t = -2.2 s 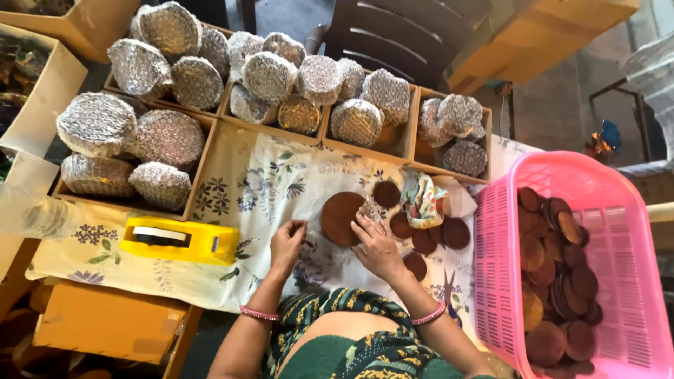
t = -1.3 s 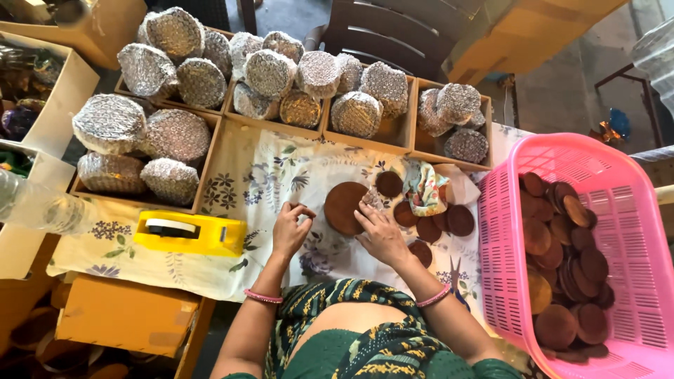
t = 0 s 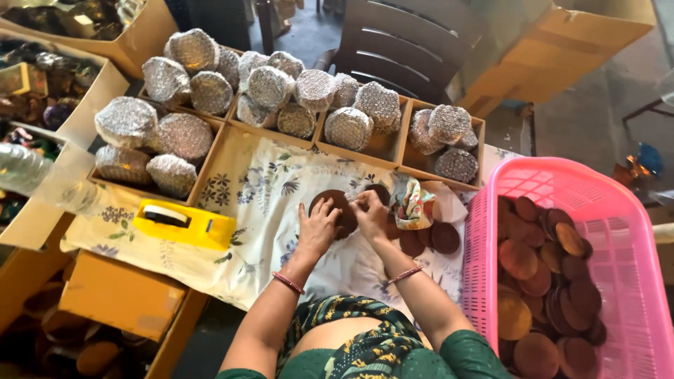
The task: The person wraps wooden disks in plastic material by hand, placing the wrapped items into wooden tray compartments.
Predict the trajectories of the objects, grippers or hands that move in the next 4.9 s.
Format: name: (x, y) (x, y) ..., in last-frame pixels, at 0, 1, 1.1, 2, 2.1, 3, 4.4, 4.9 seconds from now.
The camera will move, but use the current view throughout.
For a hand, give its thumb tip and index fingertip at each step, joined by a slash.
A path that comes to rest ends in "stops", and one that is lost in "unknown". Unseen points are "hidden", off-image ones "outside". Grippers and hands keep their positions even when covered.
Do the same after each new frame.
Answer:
large brown wooden disk: (333, 214) (332, 201) (331, 201) (330, 201) (329, 200) (319, 214) (330, 216) (326, 214)
clear bubble wrap sheet: (336, 214) (332, 201) (330, 201) (330, 201) (330, 200) (318, 212) (333, 212) (330, 211)
strip of clear tape: hidden hidden hidden (218, 216) (217, 217) (293, 202) hidden hidden
left hand: (341, 229)/(339, 210) (340, 222)/(343, 198) (338, 221)/(344, 200) (338, 226)/(343, 199) (338, 226)/(343, 199) (323, 237)/(340, 221) (317, 241)/(327, 212) (315, 242)/(333, 206)
right hand: (351, 202)/(360, 198) (212, 226)/(204, 208) (203, 223)/(201, 208) (222, 219)/(227, 221) (223, 220)/(229, 222) (294, 205)/(288, 202) (343, 210)/(368, 201) (333, 223)/(363, 204)

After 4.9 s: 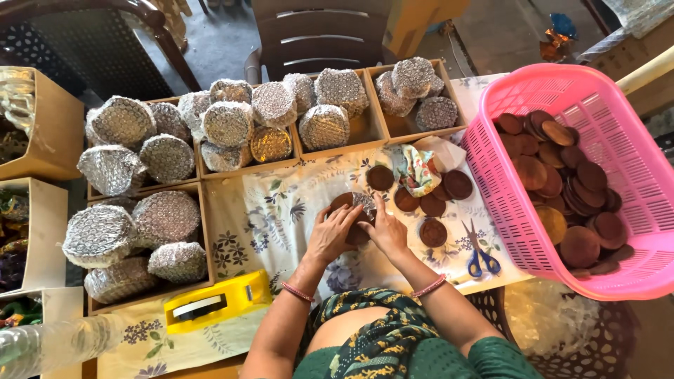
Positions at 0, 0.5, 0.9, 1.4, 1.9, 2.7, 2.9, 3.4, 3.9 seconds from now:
left hand: (356, 250)/(357, 209) (343, 224)/(313, 202) (318, 199)/(306, 198) (329, 202)/(324, 207) (336, 218)/(337, 209) (341, 229)/(342, 221) (351, 238)/(343, 223) stops
right hand: (361, 224)/(380, 192) (375, 229)/(377, 207) (355, 250)/(347, 229) (357, 248)/(349, 231) (358, 248)/(349, 233) (358, 251)/(348, 218) (358, 251)/(348, 217) (359, 248)/(353, 219) (359, 247)/(345, 207)

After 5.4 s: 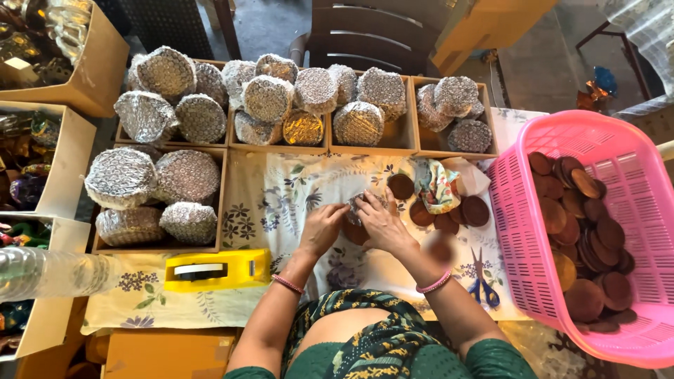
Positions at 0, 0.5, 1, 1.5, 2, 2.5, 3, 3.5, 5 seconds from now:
large brown wooden disk: (360, 220) (361, 218) (361, 219) (361, 218) (362, 218) (364, 214) (370, 210) (368, 209) (364, 218)
clear bubble wrap sheet: (360, 216) (360, 214) (361, 215) (361, 213) (362, 215) (365, 211) (371, 206) (368, 206) (363, 215)
strip of clear tape: hidden hidden hidden hidden hidden hidden hidden (231, 256) (356, 208)
left hand: (338, 218)/(346, 207) (340, 219)/(346, 212) (348, 225)/(350, 207) (361, 240)/(356, 218) (363, 242)/(360, 223) (361, 237)/(354, 209) (359, 229)/(361, 205) (360, 227)/(361, 207) (361, 237)/(356, 212)
right hand: (367, 251)/(360, 210) (367, 249)/(356, 205) (366, 249)/(357, 205) (363, 249)/(357, 208) (367, 246)/(356, 208) (362, 243)/(361, 219) (276, 250)/(265, 233) (240, 257)/(243, 251) (361, 210)/(357, 204)

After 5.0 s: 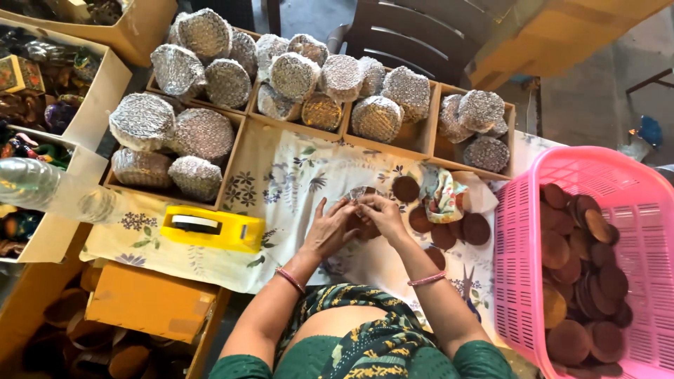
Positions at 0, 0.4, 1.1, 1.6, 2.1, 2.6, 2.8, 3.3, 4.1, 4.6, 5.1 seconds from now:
large brown wooden disk: (362, 214) (365, 215) (366, 216) (365, 215) (365, 215) (375, 223) (376, 223) (372, 224) (356, 222) stops
clear bubble wrap sheet: (362, 211) (364, 212) (366, 212) (366, 213) (367, 213) (372, 224) (374, 224) (371, 226) (356, 224) stops
left hand: (355, 232)/(355, 206) (355, 235)/(352, 197) (358, 234)/(359, 208) (362, 240)/(361, 208) (363, 222)/(340, 187) (373, 250)/(373, 253) (387, 253)/(379, 252) (365, 206)/(355, 189) (345, 210)/(333, 200) (348, 213)/(334, 189) (346, 212)/(340, 197)
right hand: (361, 205)/(358, 199) (356, 209)/(364, 191) (365, 223)/(386, 220) (382, 248)/(382, 233) (380, 231)/(402, 224) (384, 200)/(385, 195) (370, 201)/(372, 193) (385, 221)/(406, 211) (356, 191)/(361, 176) (344, 191)/(349, 189) (351, 188)/(351, 178)

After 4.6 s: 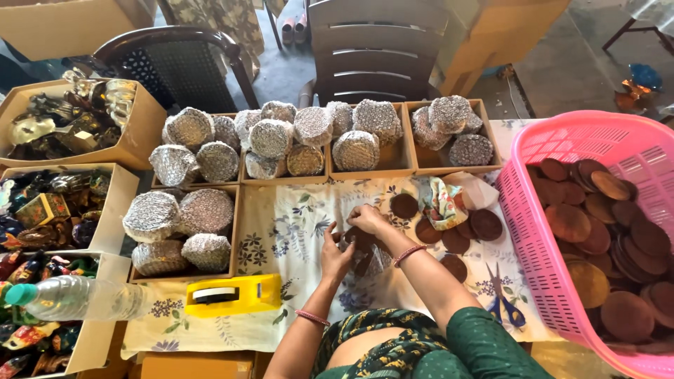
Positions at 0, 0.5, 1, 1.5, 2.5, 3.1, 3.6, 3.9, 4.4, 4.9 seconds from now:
clear bubble wrap sheet: (365, 249) (367, 252) (367, 252) (362, 240) (369, 235) (361, 232) (363, 230) (361, 233) stops
left hand: (354, 242)/(336, 224) (353, 242)/(346, 229) (352, 225)/(336, 214) (333, 229)/(332, 236) (378, 247)/(361, 215) (375, 241)/(343, 209) (378, 241)/(356, 217) (376, 243)/(359, 219) (364, 237)/(354, 218) (367, 238)/(362, 218)
right hand: (348, 223)/(353, 220) (353, 219)/(351, 210) (404, 246)/(420, 236) (378, 208)/(382, 206) (367, 203)/(370, 204) (362, 222)/(359, 218) (373, 221)/(370, 209) (365, 217)/(365, 215) (363, 231)/(359, 223) (361, 240)/(360, 239)

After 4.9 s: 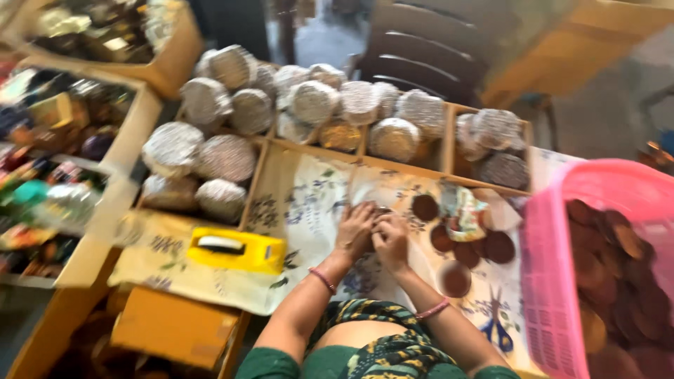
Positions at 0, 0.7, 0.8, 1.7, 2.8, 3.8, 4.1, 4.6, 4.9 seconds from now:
strip of clear tape: hidden hidden hidden (272, 240) (375, 212) hidden hidden hidden hidden
left hand: (377, 230)/(378, 209) (387, 234)/(373, 208) (387, 235)/(374, 209) (387, 231)/(373, 207) (382, 232)/(371, 214) (386, 237)/(366, 198) (383, 236)/(366, 197) (340, 232)/(313, 221) (340, 219)/(334, 223)
right hand: (374, 231)/(374, 230) (260, 249)/(259, 241) (260, 248)/(261, 243) (277, 249)/(277, 248) (379, 210)/(384, 196) (372, 208)/(393, 190) (373, 215)/(398, 194) (396, 216)/(410, 205) (387, 217)/(389, 211)

